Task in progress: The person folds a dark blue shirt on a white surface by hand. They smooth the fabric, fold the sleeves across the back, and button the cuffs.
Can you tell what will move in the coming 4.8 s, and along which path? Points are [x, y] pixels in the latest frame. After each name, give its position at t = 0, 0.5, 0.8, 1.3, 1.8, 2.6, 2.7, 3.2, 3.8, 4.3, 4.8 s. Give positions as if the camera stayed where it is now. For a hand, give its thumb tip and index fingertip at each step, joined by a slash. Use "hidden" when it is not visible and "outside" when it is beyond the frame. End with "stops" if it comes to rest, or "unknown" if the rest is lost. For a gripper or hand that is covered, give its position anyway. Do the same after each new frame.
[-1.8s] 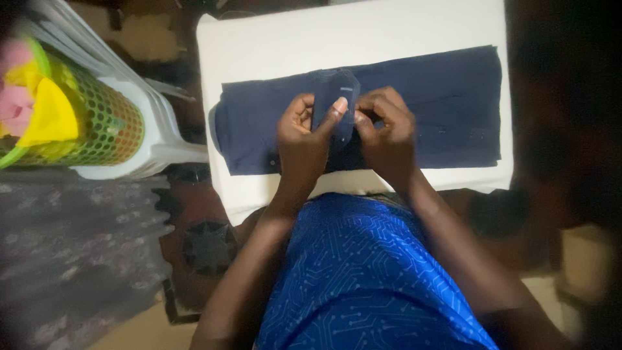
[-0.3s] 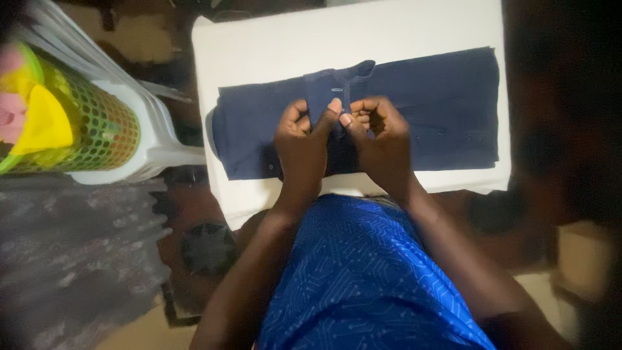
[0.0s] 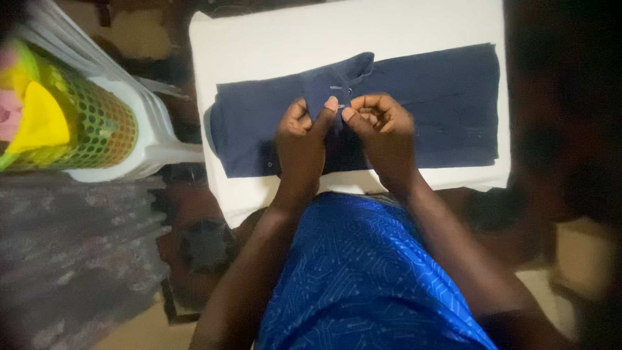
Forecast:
left hand: [332, 102]/[328, 111] [336, 106]/[329, 106] [337, 105]/[331, 107] [333, 107]/[324, 113] [328, 106]/[324, 100] [339, 114]/[326, 120] [339, 106]/[330, 113] [320, 99]/[305, 132] [332, 108]/[333, 120] [334, 104]/[336, 110] [331, 105]/[333, 114]
right hand: [349, 113]/[351, 109] [356, 111]/[350, 109] [349, 112]/[350, 110] [350, 110]/[366, 88] [348, 112]/[362, 84] [354, 113]/[369, 83] [349, 114]/[368, 80] [358, 111]/[372, 83] [351, 110]/[347, 106] [351, 114]/[350, 109] [343, 109]/[353, 101]

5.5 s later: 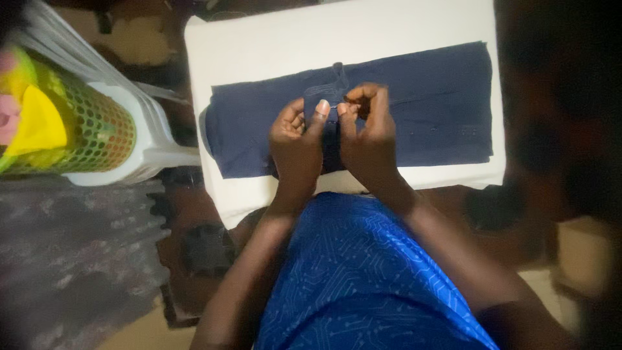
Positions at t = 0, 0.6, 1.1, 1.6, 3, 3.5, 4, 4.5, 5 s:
dark blue long-sleeved shirt: [350, 115] [351, 117] [351, 117] [352, 119] [351, 121] [345, 122] [362, 122] [343, 129] [344, 126]
left hand: [324, 105]/[323, 99] [319, 101]/[304, 134] [306, 96]/[301, 133] [308, 101]/[301, 129] [293, 78]/[282, 101] [311, 180]/[308, 170] [289, 212]/[293, 180] [245, 137]/[239, 144] [249, 135]/[250, 148]
right hand: [345, 104]/[355, 95] [345, 106]/[357, 92] [358, 97]/[352, 103] [349, 98]/[357, 70] [340, 116]/[348, 94] [317, 183]/[320, 166] [406, 138]/[402, 135] [451, 101]/[450, 105] [453, 101]/[452, 103]

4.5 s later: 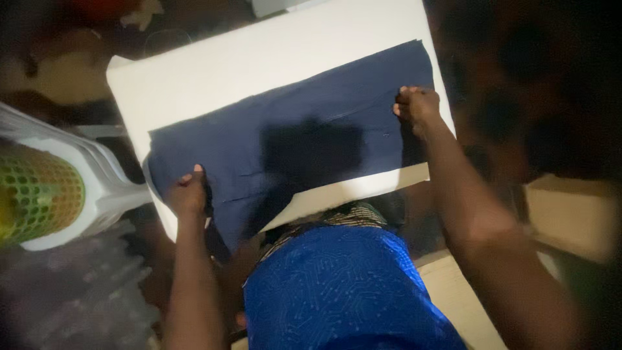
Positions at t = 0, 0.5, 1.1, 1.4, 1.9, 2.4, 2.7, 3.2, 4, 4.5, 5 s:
left hand: [200, 168]/[196, 177] [204, 166]/[209, 178] [190, 154]/[179, 161] [239, 125]/[230, 123] [315, 121]/[284, 80] [313, 114]/[288, 80] [308, 107]/[283, 74] [308, 105]/[295, 75] [264, 87]/[261, 88] [267, 84]/[267, 69] [290, 109]/[264, 75]
right hand: [403, 89]/[404, 93] [406, 87]/[406, 89] [417, 118]/[432, 106] [379, 98]/[397, 77] [368, 94]/[387, 62] [301, 122]/[305, 87] [386, 67]/[411, 39] [330, 104]/[348, 71] [299, 83]/[301, 84] [296, 74]/[301, 61] [379, 59]/[406, 33]

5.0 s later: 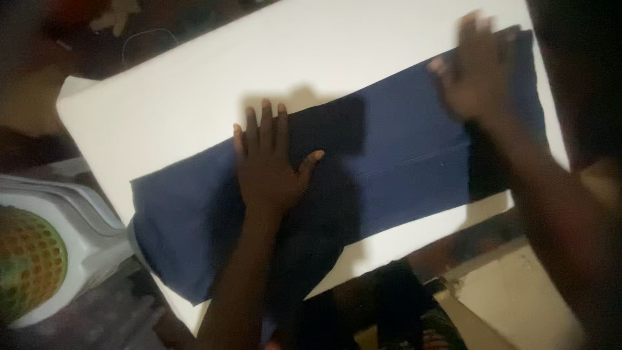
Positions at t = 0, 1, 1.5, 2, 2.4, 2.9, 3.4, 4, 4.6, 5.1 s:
left hand: [322, 150]/[279, 106] [311, 139]/[271, 99] [246, 138]/[213, 107] [83, 145]/[30, 128] [264, 166]/[203, 135] [155, 114]/[127, 115] [307, 150]/[278, 107] [320, 155]/[272, 104] stops
right hand: [434, 59]/[468, 16] [364, 104]/[395, 53] [295, 137]/[301, 84] [293, 137]/[301, 84] [293, 137]/[302, 84] [293, 135]/[303, 80] [305, 152]/[301, 106] [491, 48]/[535, 1] [436, 131]/[462, 77] [358, 152]/[362, 92]

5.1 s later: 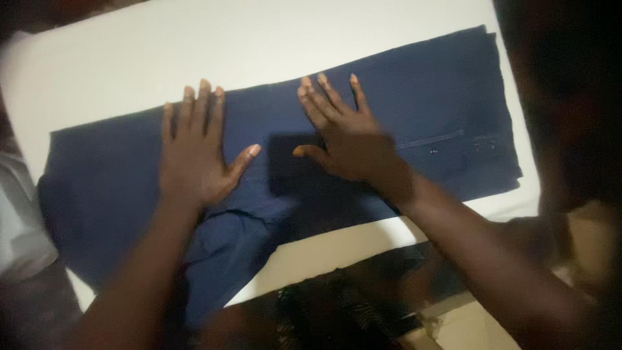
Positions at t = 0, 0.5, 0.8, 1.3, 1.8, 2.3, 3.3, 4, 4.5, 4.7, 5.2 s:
dark blue long-sleeved shirt: [286, 159] [286, 159] [286, 159] [301, 134] [288, 136] [288, 127] [300, 141] [298, 123] stops
left hand: [259, 147]/[215, 88] [254, 141]/[210, 82] [221, 136]/[178, 82] [210, 294]/[182, 286] [267, 312]/[285, 295] [275, 297]/[266, 280] [224, 318]/[224, 311] [227, 255]/[227, 251] [220, 263]/[222, 259] [219, 262]/[224, 260] [212, 264]/[214, 262]
right hand: [305, 151]/[312, 89] [437, 42]/outside [394, 100]/[422, 75] [302, 282]/[305, 276] [281, 302]/[284, 283] [311, 280]/[321, 274] [277, 258]/[289, 240] [302, 214]/[305, 219] [297, 217]/[305, 222] [283, 211]/[297, 211] [280, 218]/[290, 223]

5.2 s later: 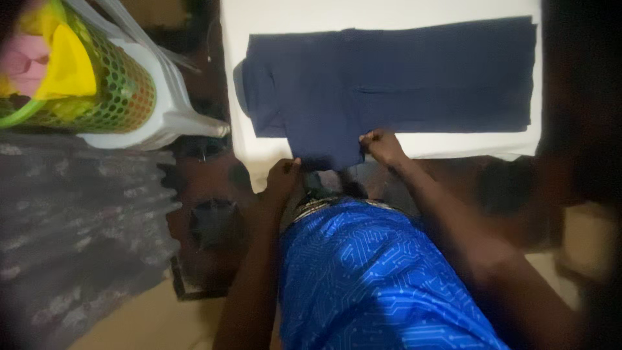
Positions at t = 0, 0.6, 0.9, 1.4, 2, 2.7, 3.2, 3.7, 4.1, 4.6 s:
dark blue long-sleeved shirt: [381, 83] [383, 85] [379, 84] [387, 91] [385, 84] [381, 82] [386, 68] [396, 78] [394, 93] [376, 110]
left hand: [300, 159]/[296, 163] [312, 160]/[304, 162] [312, 138]/[307, 147] [334, 171]/[333, 166] [345, 187]/[333, 178] [341, 196]/[332, 183] [302, 103]/[306, 100] [305, 55]/[299, 68] [305, 45]/[289, 60] [367, 99]/[354, 101]
right hand: [360, 138]/[365, 145] [356, 130]/[360, 129] [344, 163]/[341, 149] [363, 125]/[363, 133] [364, 188]/[367, 163] [377, 223]/[354, 197] [368, 222]/[345, 209] [530, 59]/[536, 68] [541, 72]/[538, 83] [520, 84]/[533, 73]

